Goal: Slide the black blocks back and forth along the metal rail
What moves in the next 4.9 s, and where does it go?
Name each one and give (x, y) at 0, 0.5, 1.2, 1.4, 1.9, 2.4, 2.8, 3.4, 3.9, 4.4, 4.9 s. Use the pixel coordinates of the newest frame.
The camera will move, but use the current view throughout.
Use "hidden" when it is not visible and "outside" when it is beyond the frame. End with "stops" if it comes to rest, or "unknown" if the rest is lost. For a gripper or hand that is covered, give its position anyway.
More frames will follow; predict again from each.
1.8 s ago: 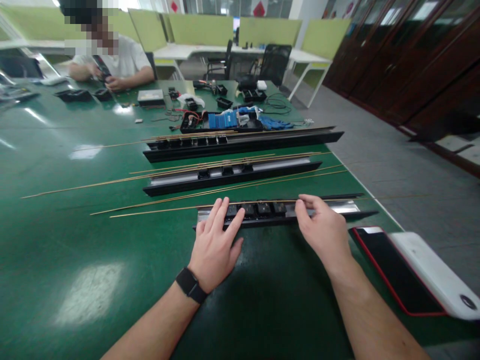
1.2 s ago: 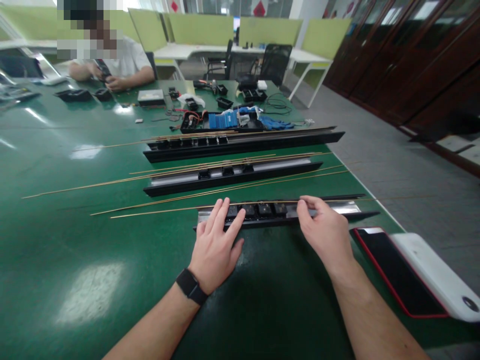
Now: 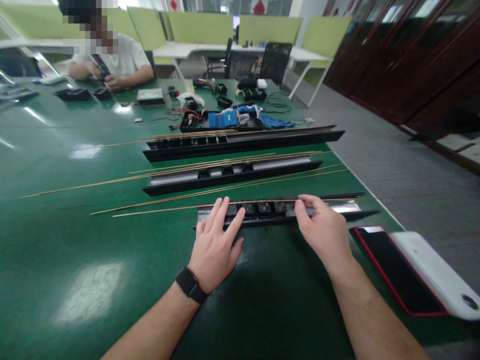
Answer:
thin brass rod: (232, 204) (233, 204) (235, 203) (236, 203) (235, 203) (235, 203) (236, 202) (238, 203) (238, 203) (239, 202) (242, 201)

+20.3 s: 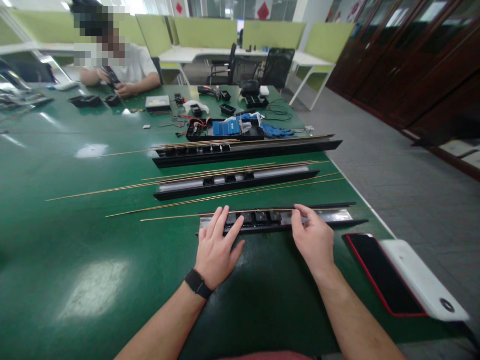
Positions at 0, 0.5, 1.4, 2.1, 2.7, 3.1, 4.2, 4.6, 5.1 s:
thin brass rod: (251, 210) (251, 210) (253, 210) (255, 210) (257, 210) stops

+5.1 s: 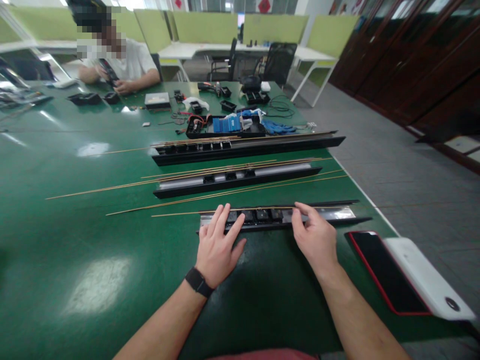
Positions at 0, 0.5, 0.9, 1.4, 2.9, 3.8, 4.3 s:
thin brass rod: (261, 208) (264, 208) (264, 208) (267, 208) (268, 207) (270, 208) (273, 208)

